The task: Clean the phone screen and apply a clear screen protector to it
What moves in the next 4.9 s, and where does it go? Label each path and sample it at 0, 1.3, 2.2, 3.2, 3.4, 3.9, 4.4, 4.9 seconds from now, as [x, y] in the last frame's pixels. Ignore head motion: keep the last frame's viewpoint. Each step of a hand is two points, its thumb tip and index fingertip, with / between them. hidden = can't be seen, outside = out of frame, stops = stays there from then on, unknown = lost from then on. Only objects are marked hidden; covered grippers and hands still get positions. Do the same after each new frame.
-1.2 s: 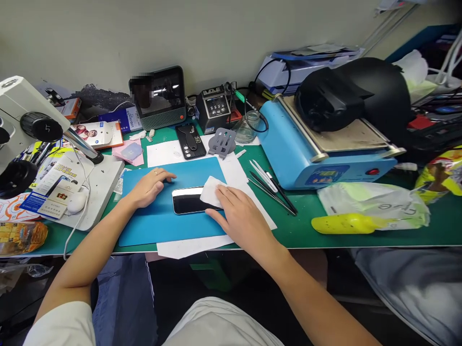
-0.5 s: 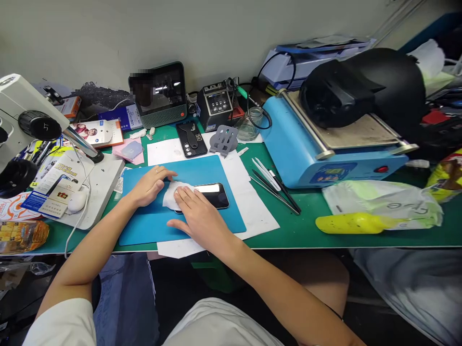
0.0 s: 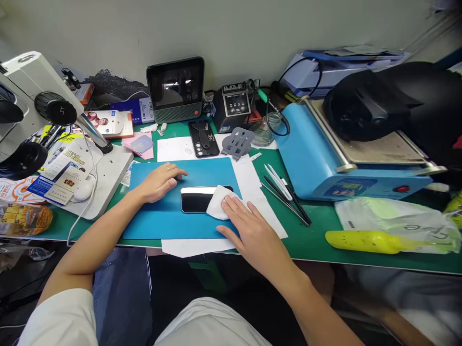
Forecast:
white cleaning wipe: [220, 203] [214, 202] [207, 199] [222, 202] [218, 200] [221, 200] [221, 199] [219, 196]
left hand: [177, 181]/[189, 178] [184, 207]/[193, 178] [184, 195]/[191, 176] [224, 193]/[220, 194] [224, 191]/[223, 193] [230, 191]/[226, 191] [232, 198]/[224, 194] [229, 193]/[222, 190]
right hand: [219, 225]/[220, 201] [199, 228]/[213, 200] [191, 234]/[205, 201] [224, 187]/[223, 186] [227, 187]/[224, 186] [232, 189]/[224, 187] [232, 193]/[228, 190] [226, 187]/[225, 186]

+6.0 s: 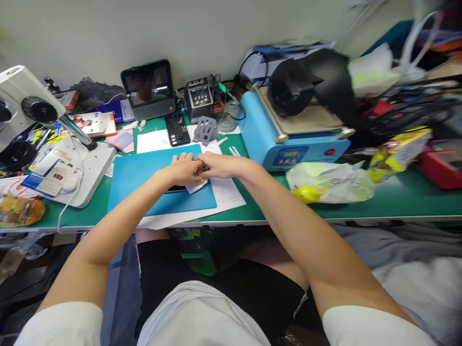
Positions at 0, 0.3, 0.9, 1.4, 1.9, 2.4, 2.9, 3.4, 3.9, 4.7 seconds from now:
white cleaning wipe: [195, 185] [195, 188] [186, 180] [187, 176] [190, 180] [191, 180] [192, 183] [174, 165] [147, 171] [144, 168]
left hand: [202, 180]/[196, 176] [203, 181]/[197, 177] [194, 178]/[188, 175] [194, 175]/[189, 171] [198, 179]/[193, 172] [198, 181]/[193, 173] [200, 184]/[195, 176] [175, 163]/[171, 165] [152, 178]/[157, 169] [167, 197]/[159, 176]
right hand: [198, 179]/[199, 171] [200, 180]/[201, 172] [194, 176]/[195, 170] [194, 172]/[194, 171] [198, 176]/[201, 176] [200, 178]/[204, 177] [200, 183]/[200, 179] [205, 165]/[203, 168] [168, 175]/[162, 175] [161, 174]/[157, 179]

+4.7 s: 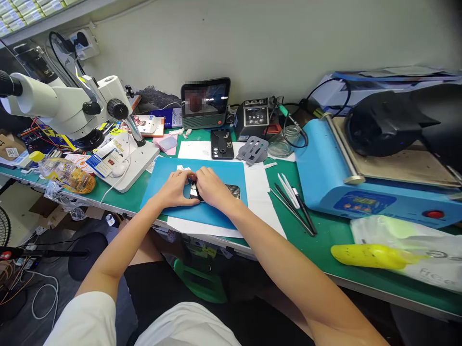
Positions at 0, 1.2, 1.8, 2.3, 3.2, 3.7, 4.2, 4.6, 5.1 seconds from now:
white cleaning wipe: [182, 169] [182, 169] [182, 169] [182, 169] [186, 172] [237, 197] [239, 199] [239, 204] [204, 198]
clear screen protector: hidden hidden hidden [206, 186] [219, 172] stops
left hand: [199, 202]/[197, 180] [195, 198]/[199, 178] [197, 197]/[200, 173] [199, 194]/[198, 175] [190, 171]/[188, 173] [241, 216]/[240, 196] [242, 211]/[240, 195] [242, 216]/[241, 198] [212, 214]/[209, 193]
right hand: [199, 179]/[193, 183] [185, 181]/[192, 178] [185, 179]/[193, 178] [197, 170]/[201, 166] [249, 169]/[244, 167] [248, 169]/[242, 170] [246, 169]/[241, 168] [251, 168]/[242, 168] [246, 171]/[241, 170]

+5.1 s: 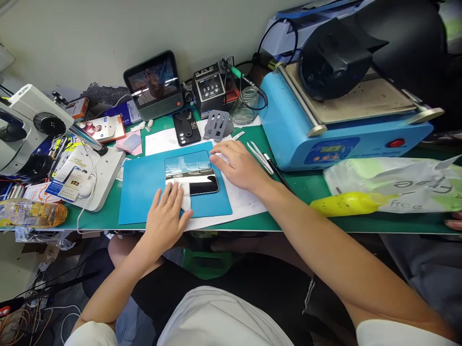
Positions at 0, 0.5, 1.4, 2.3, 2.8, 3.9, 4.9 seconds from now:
white cleaning wipe: [182, 195] [210, 188] [171, 189] [169, 189] [188, 180] [174, 187] [174, 199]
left hand: [192, 211]/[184, 189] [229, 211]/[216, 183] [184, 201]/[170, 182] [181, 197]/[167, 179] [214, 208]/[200, 178] [194, 202]/[177, 179] [192, 219]/[174, 192]
right hand: [210, 157]/[207, 157] [215, 167]/[210, 171] [213, 168]/[209, 174] [209, 169]/[207, 175] [208, 169]/[207, 175] [210, 166]/[209, 173] [215, 161]/[211, 164]

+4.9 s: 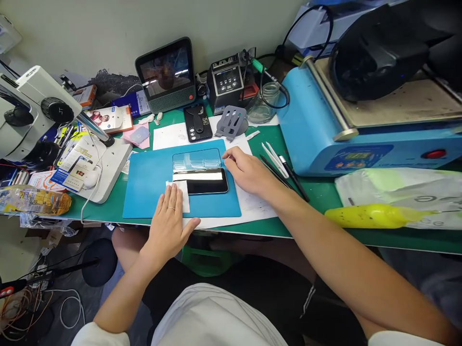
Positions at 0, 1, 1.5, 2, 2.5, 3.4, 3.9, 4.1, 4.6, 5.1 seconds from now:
white cleaning wipe: [180, 195] [192, 179] [192, 188] [221, 190] [182, 188] [219, 179] [191, 195] [185, 185] [156, 179] [148, 174]
left hand: [198, 217]/[180, 188] [212, 194]/[193, 171] [219, 211]/[198, 181] [254, 224]/[226, 184] [203, 206]/[182, 182] [246, 192]/[222, 170] [210, 209]/[196, 186] [200, 201]/[188, 179] [152, 186]/[163, 182] [183, 162]/[177, 148]
right hand: [226, 159]/[221, 161] [227, 158]/[221, 160] [225, 159]/[218, 161] [227, 157]/[219, 159] [223, 160]/[215, 167] [224, 156]/[221, 172] [225, 158]/[224, 174] [224, 159]/[222, 172] [224, 156]/[218, 140] [218, 152]/[216, 136]

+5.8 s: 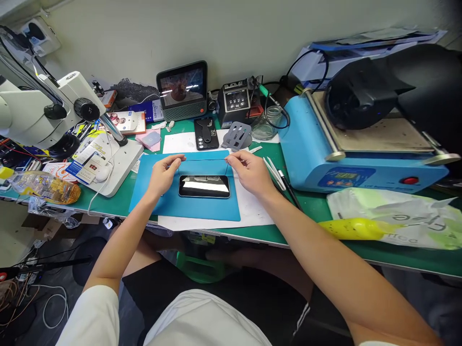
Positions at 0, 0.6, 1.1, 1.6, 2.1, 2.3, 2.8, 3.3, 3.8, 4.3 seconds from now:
clear screen protector: [204, 166] [206, 179] [207, 179] [210, 185] [207, 187] [208, 188] stops
left hand: [181, 159]/[186, 158] [194, 173]/[191, 176] [197, 175]/[189, 176] [204, 193]/[194, 181] [194, 201]/[189, 170] [191, 201]/[189, 173] [189, 199]/[191, 177] stops
right hand: [229, 158]/[225, 163] [223, 169]/[220, 172] [224, 170]/[218, 173] [221, 195]/[216, 172] [223, 196]/[218, 176] [222, 197]/[216, 178] [221, 197]/[215, 178] [221, 195]/[216, 182] stops

